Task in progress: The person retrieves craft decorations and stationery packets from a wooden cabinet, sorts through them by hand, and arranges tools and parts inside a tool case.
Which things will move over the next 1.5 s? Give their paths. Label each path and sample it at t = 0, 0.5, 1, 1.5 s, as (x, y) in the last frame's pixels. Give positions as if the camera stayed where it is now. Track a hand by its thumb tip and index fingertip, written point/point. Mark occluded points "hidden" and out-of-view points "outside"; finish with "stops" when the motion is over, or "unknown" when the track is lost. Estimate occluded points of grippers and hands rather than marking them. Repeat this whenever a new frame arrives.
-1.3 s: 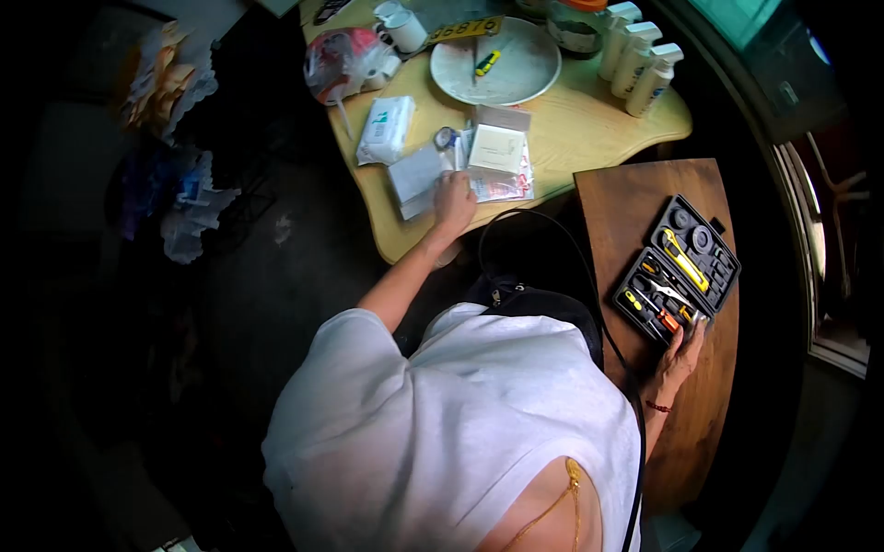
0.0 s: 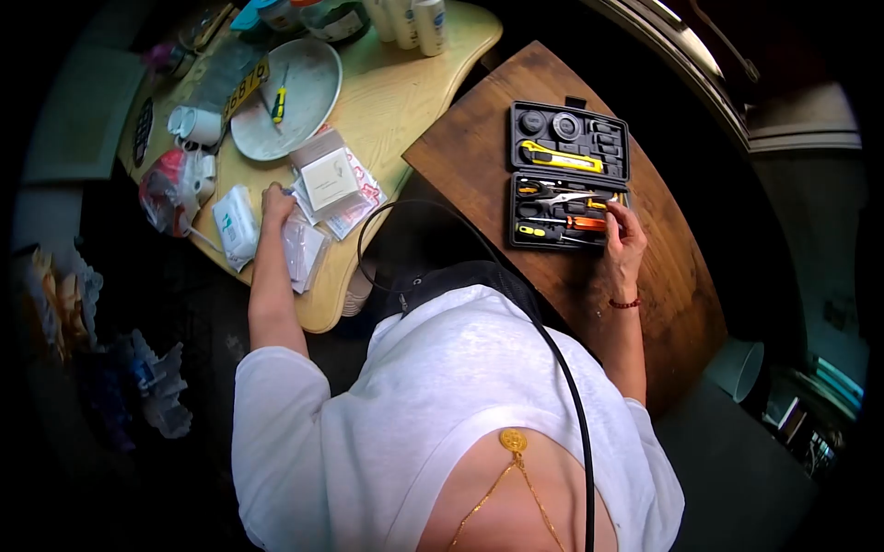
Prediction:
small round clear container: (286, 192) (562, 190) (604, 194) (635, 217)
small clear plastic packet: (616, 204) (621, 218) (630, 225) (651, 250)
left hand: (291, 196)/(282, 189) (556, 205)/(559, 171) (595, 204)/(592, 171) (616, 223)/(629, 206)
right hand: (612, 215)/(611, 205) (627, 231)/(628, 223) (637, 217)/(637, 216) (657, 248)/(653, 246)

